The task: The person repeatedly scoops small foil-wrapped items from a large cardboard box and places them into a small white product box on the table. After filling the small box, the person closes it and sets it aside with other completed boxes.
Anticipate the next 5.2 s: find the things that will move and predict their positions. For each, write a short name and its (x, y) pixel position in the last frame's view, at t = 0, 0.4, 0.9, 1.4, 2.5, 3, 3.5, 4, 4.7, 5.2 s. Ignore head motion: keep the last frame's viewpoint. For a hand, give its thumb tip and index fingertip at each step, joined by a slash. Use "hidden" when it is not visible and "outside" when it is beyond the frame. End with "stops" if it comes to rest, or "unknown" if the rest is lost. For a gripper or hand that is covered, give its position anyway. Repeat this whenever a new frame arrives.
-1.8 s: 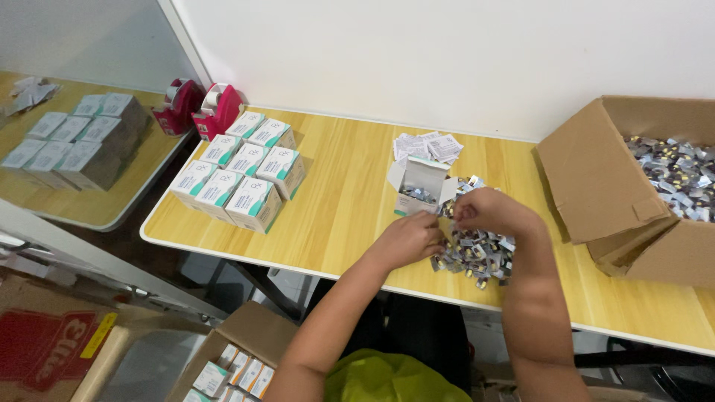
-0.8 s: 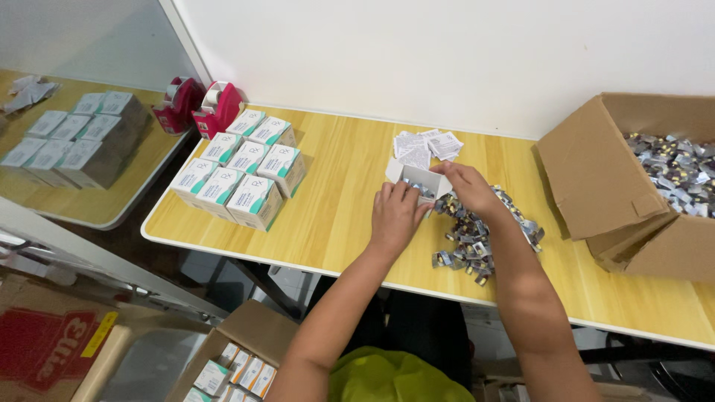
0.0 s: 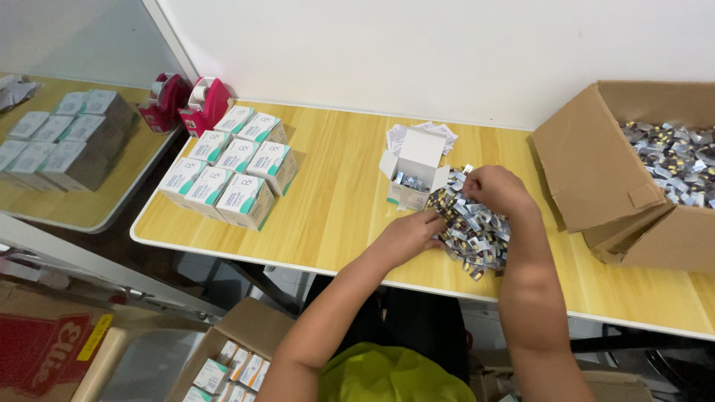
small foil packet: hidden (422, 240) (422, 240) (429, 227) hidden hidden hidden hidden hidden hidden
left hand: (443, 248)/(441, 230) (428, 200)/(415, 190) (423, 254)/(418, 227) (408, 192)/(400, 189) (433, 209)/(432, 198) (442, 249)/(440, 232) (440, 242)/(436, 235) (428, 200)/(423, 194) (440, 225)/(438, 222) (446, 228)/(438, 222)
right hand: (470, 195)/(470, 193) (445, 159)/(448, 149) (441, 239)/(438, 227) (432, 237)/(434, 226) (461, 189)/(464, 186) (448, 189)/(451, 184) (458, 181)/(460, 175) (456, 181)/(455, 177) (466, 204)/(468, 201) (464, 205)/(464, 196)

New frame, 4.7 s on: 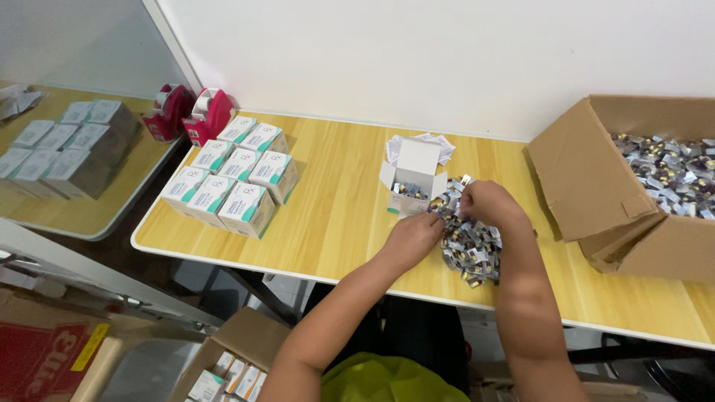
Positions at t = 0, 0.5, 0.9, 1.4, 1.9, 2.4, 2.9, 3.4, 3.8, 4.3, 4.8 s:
left hand: (440, 233)/(438, 230) (446, 236)/(439, 229) (413, 189)/(406, 188) (420, 225)/(419, 225) (416, 196)/(413, 184) (440, 236)/(433, 231) (428, 234)/(426, 229) (430, 232)/(432, 225) (432, 238)/(426, 229) (434, 216)/(437, 208) (429, 230)/(429, 229)
right hand: (466, 213)/(468, 209) (464, 213)/(464, 204) (455, 162)/(458, 151) (460, 203)/(456, 199) (456, 215)/(455, 209) (453, 166)/(458, 152) (449, 214)/(449, 211) (464, 162)/(467, 157) (445, 209)/(442, 206) (451, 159)/(459, 155) (454, 220)/(449, 210)

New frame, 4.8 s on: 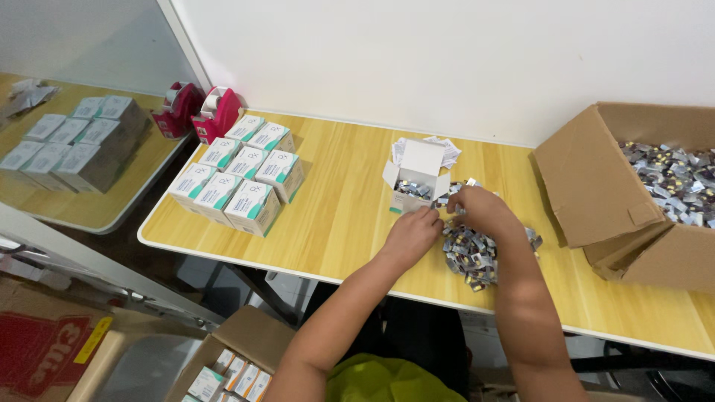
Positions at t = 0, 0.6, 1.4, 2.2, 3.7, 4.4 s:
small open white product box: (416, 180) (416, 180) (416, 180) (416, 180) (398, 174) (420, 178)
left hand: (433, 232)/(433, 231) (437, 234)/(436, 232) (449, 234)/(454, 223) (422, 225)/(424, 222) (408, 204)/(411, 192) (426, 214)/(434, 198)
right hand: (459, 223)/(454, 213) (445, 170)/(446, 161) (451, 171)/(455, 160) (458, 184)/(459, 182) (449, 179)/(449, 168) (474, 222)/(463, 210)

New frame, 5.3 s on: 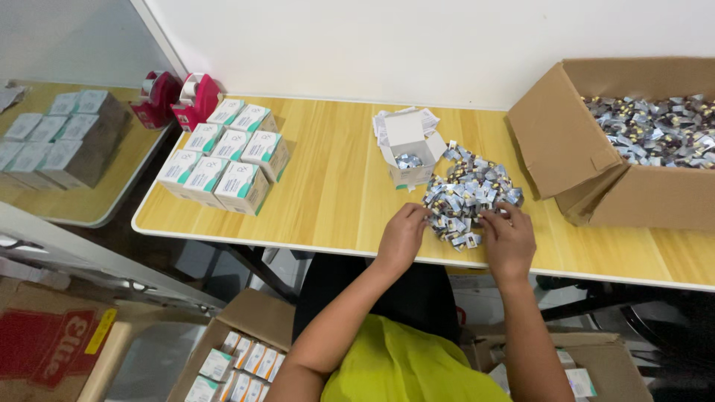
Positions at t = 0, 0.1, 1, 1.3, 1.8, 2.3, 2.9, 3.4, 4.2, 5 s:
small foil packet: hidden hidden (447, 201) (432, 153) (436, 155) hidden hidden hidden hidden hidden
small foil packet: hidden hidden (423, 218) (417, 208) (412, 197) hidden hidden hidden hidden hidden
left hand: (427, 223)/(430, 214) (420, 210)/(422, 201) (427, 223)/(420, 216) (421, 212)/(415, 206) (414, 202)/(406, 196) (418, 209)/(416, 206) (412, 197)/(408, 194) (410, 194)/(405, 176) (407, 182)/(412, 170) (417, 187)/(407, 177)
right hand: (483, 221)/(485, 212) (477, 209)/(479, 201) (443, 204)/(448, 198) (435, 158)/(440, 149) (437, 163)/(439, 154) (441, 203)/(435, 193) (450, 193)/(452, 189) (448, 144)/(449, 140) (428, 186)/(425, 179) (427, 202)/(428, 197)

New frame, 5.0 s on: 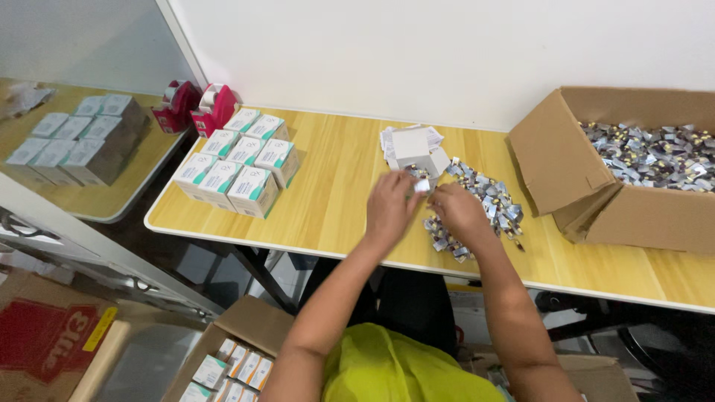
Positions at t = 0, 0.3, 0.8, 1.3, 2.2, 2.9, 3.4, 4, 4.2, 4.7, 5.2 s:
left hand: (422, 192)/(413, 183) (423, 207)/(425, 199) (426, 227)/(425, 220) (422, 196)/(420, 185) (422, 179)/(419, 169) (430, 227)/(427, 224) (434, 213)/(432, 195) (434, 232)/(428, 227) (424, 197)/(415, 194) (447, 251)/(447, 236) (425, 224)/(428, 216)
right hand: (430, 208)/(431, 204) (446, 153)/(446, 146) (442, 215)/(440, 214) (440, 155)/(441, 151) (442, 168)/(444, 166) (440, 153)/(446, 150) (446, 233)/(437, 223) (435, 163)/(438, 150) (445, 209)/(445, 202) (458, 242)/(460, 236) (459, 235)/(458, 227)

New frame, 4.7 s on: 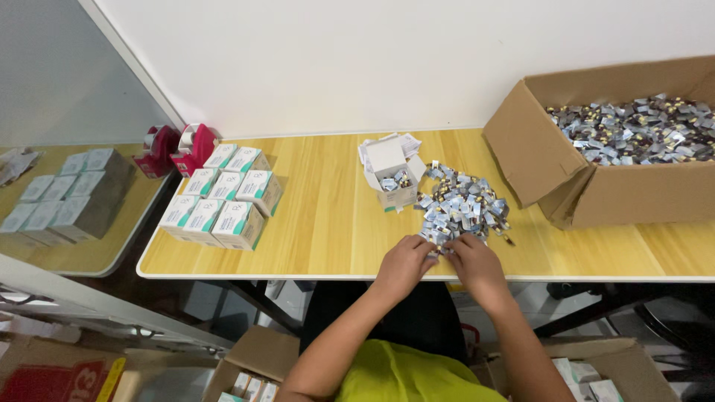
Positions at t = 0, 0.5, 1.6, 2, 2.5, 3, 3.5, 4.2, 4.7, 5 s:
left hand: (436, 265)/(433, 250) (409, 241)/(411, 233) (406, 215)/(404, 213) (414, 233)/(415, 223) (397, 207)/(395, 201) (427, 255)/(419, 247) (394, 196)/(391, 187) (415, 238)/(414, 229) (402, 221)/(400, 206) (411, 239)/(412, 231)
right hand: (446, 255)/(446, 248) (446, 247)/(443, 240) (430, 231)/(427, 227) (425, 185)/(427, 182) (428, 249)/(423, 241) (434, 215)/(432, 213) (439, 221)/(437, 217) (430, 197)/(431, 194) (445, 240)/(443, 233) (445, 251)/(444, 247)

